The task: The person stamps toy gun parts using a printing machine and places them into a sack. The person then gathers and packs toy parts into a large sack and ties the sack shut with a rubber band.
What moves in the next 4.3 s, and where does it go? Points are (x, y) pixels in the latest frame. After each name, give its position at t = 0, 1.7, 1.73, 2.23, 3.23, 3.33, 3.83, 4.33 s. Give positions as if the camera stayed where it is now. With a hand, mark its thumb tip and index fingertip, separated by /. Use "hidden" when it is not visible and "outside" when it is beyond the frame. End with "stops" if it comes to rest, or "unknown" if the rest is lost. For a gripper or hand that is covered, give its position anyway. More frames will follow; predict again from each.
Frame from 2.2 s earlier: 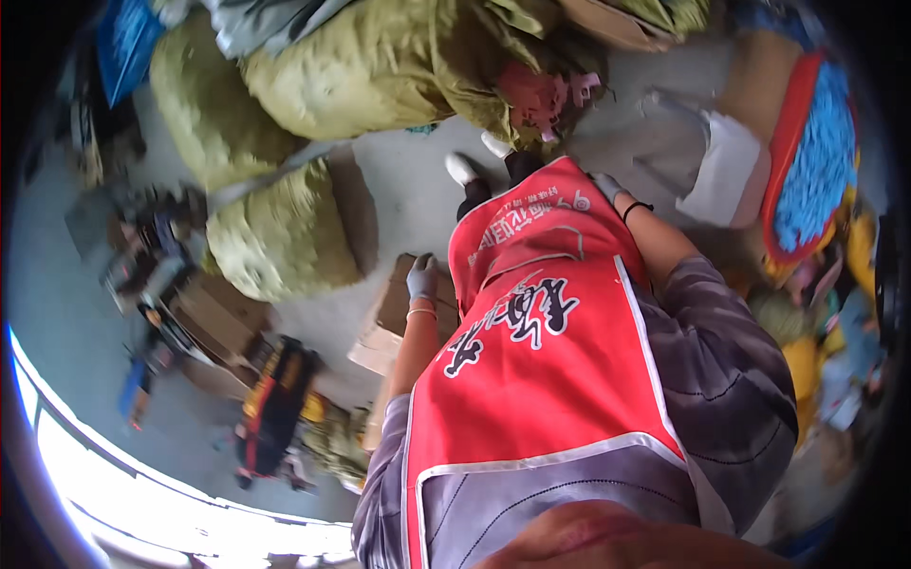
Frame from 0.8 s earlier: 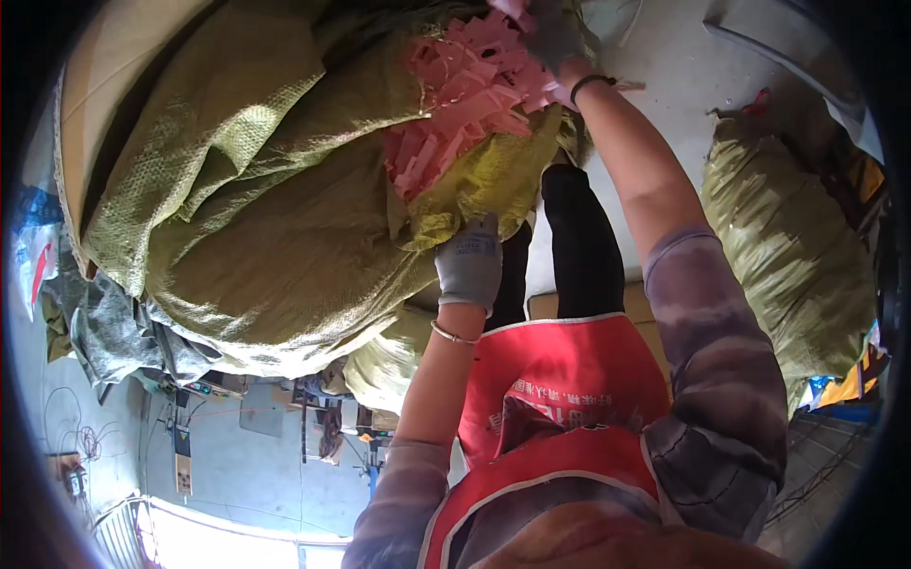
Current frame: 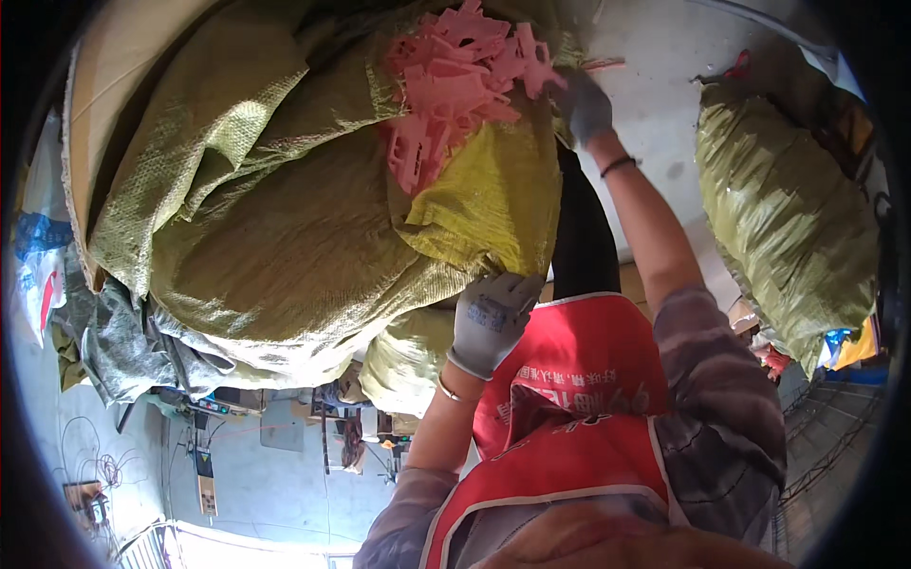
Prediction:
green woven sack of pink toy parts: (349, 220) (350, 312) (338, 306) (323, 293) (323, 257) (331, 272) (376, 287) (429, 242)
left hand: (533, 296)/(539, 280) (401, 555)/(392, 553) (397, 553)/(388, 550) (395, 561)/(390, 547) (450, 462)/(444, 453) (445, 486)/(442, 479) (506, 489)/(504, 486) (555, 473)/(547, 463)
right hand: (549, 88)/(558, 76) outside outside outside (182, 495)/(176, 464) (225, 559)/(225, 536) outside outside/(199, 527)

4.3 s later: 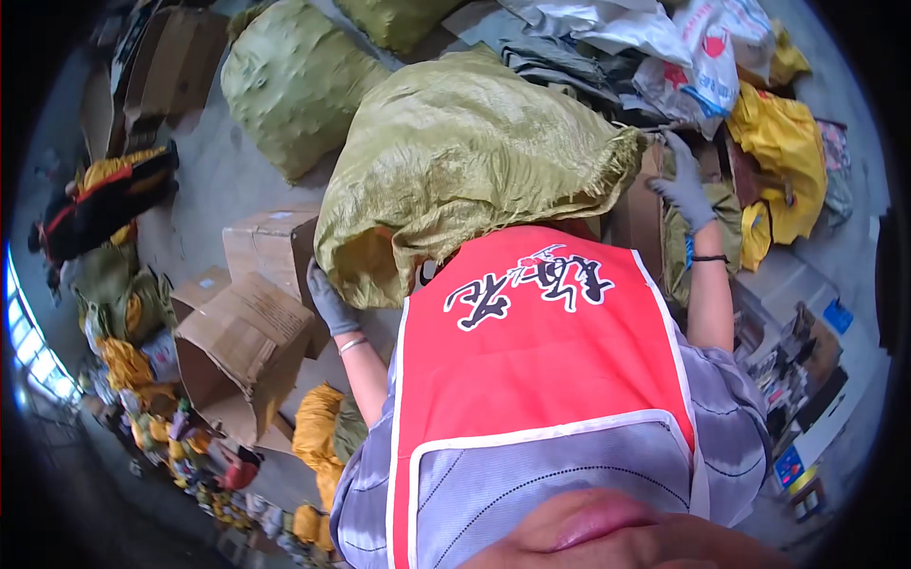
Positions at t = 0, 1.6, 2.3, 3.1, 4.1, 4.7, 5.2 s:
green woven sack of pink toy parts: (470, 164) (468, 55) (483, 96) (469, 65) (488, 109) (496, 75) (490, 81)
left hand: (326, 269)/(320, 254) (321, 125)/(323, 116) (425, 142)/(426, 137) (506, 283)/(504, 281) (440, 401)/(441, 400) (412, 436)/(412, 438) (416, 444)/(419, 444)
right hand: (650, 185)/(662, 131) (637, 2)/outside (502, 121)/(486, 96) (438, 41)/(435, 20) (469, 98)/(476, 78) (476, 34)/(477, 14) (493, 43)/(478, 40)

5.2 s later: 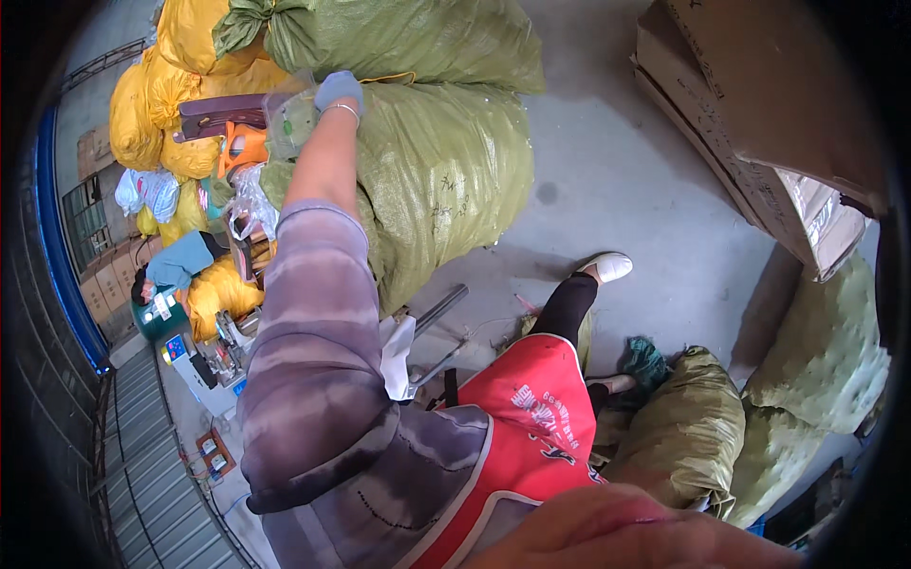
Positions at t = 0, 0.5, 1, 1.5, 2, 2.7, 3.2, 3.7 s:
green woven sack of pink toy parts: (686, 434) (682, 464) (673, 495) (669, 517) (669, 517) (665, 530) (672, 513) (671, 534)
yellow rubber band: (382, 78) (537, 231) (690, 460) outside outside (638, 545) (640, 551) hidden
left hand: (344, 83)/(343, 81) (471, 120)/(471, 110) (674, 461)/(676, 453) outside outside (709, 540)/(712, 535) (701, 532)/(712, 523) outside
right hand: (691, 497)/(702, 486) (703, 499)/(707, 493) (698, 502)/(708, 493) outside outside (652, 541)/(656, 538) (646, 548)/(652, 550) (640, 559)/(638, 557)

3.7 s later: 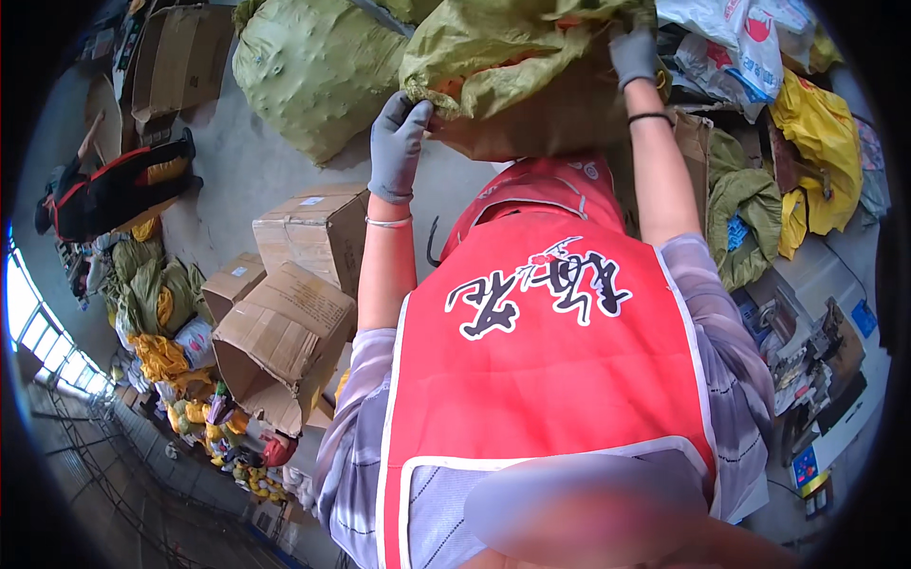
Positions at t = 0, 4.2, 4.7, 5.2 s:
green woven sack of pink toy parts: (520, 71) (537, 52) (519, 63) (522, 57)
left hand: (420, 110)/(425, 102) (569, 76)/(563, 45) (552, 81)/(555, 58) (546, 78)/(544, 61)
right hand: (593, 29)/(599, 24) outside (564, 2)/outside (540, 42)/(535, 29)

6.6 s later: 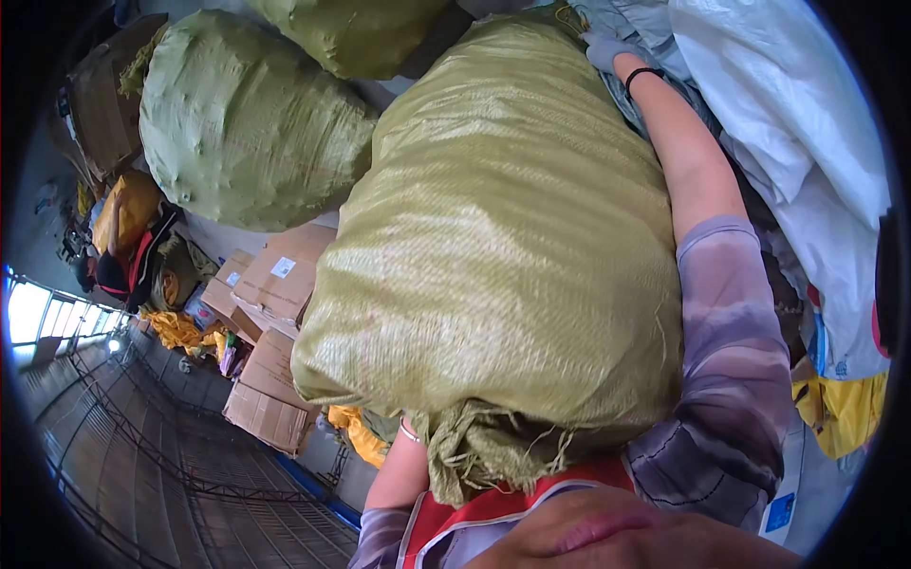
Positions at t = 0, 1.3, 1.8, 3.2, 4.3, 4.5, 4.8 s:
green woven sack of pink toy parts: (498, 256) (464, 459) (481, 435) (466, 397) (432, 411) (449, 437) (490, 391)
yellow rubber band: (567, 17) hidden (507, 439) (460, 387) (459, 424) (478, 447) (599, 437)
left hand: (468, 352)/(457, 332) (480, 472)/(482, 460) (496, 450)/(506, 436) (518, 430)/(530, 421) (492, 447)/(500, 441) (484, 459)/(488, 453) (454, 382)/(455, 365)
right hand: (591, 46)/(578, 34) (700, 439)/(720, 408) (552, 461)/(559, 441) (458, 366)/(473, 339) (440, 390)/(408, 397) (540, 467)/(535, 448) (646, 454)/(658, 448)

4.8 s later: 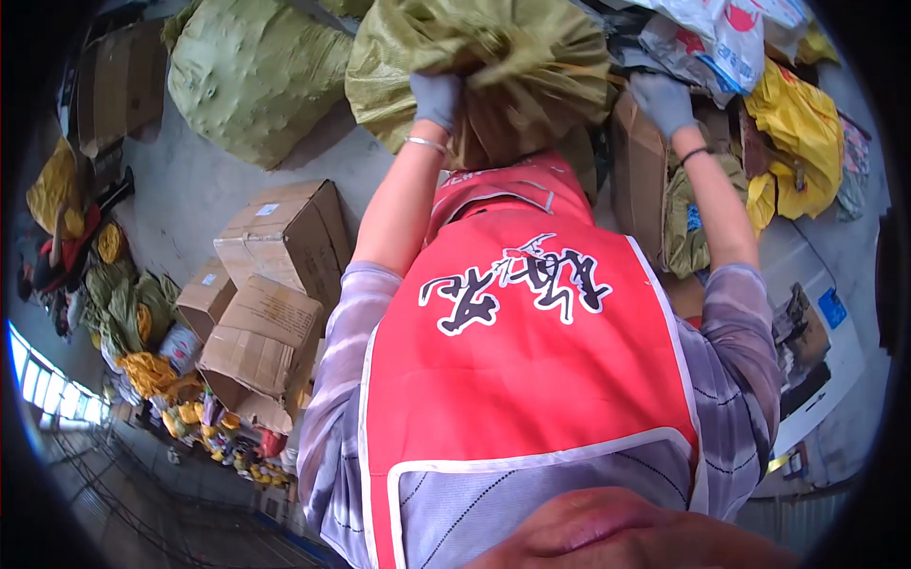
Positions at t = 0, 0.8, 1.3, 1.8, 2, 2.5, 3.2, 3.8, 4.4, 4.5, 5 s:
green woven sack of pink toy parts: (481, 71) (470, 78) (461, 80) (471, 74) (476, 77) (466, 76) (466, 85) (486, 76) (482, 75) (478, 77) (477, 82)
yellow rubber band: (569, 68) (473, 37) (468, 61) (527, 112) (480, 116) (427, 96) (517, 56) (505, 77) (493, 100) (491, 104) (473, 113)
left hand: (454, 65)/(451, 54) (485, 85)/(484, 77) (493, 103)/(494, 92) (451, 64)/(451, 57) (452, 58)/(451, 55) (489, 95)/(488, 88) (463, 89)/(455, 77) (475, 65)/(467, 55) (498, 116)/(496, 100) (489, 111)/(486, 101) (444, 105)/(437, 95)
right hand: (622, 92)/(628, 91) (476, 198)/(461, 181) (485, 30)/(476, 22) (577, 116)/(572, 128) (438, 197)/(428, 187) (481, 196)/(476, 189) outside/(569, 10) (356, 187)/(330, 167) (441, 65)/(437, 51) (483, 69)/(481, 58) (478, 87)/(481, 87)

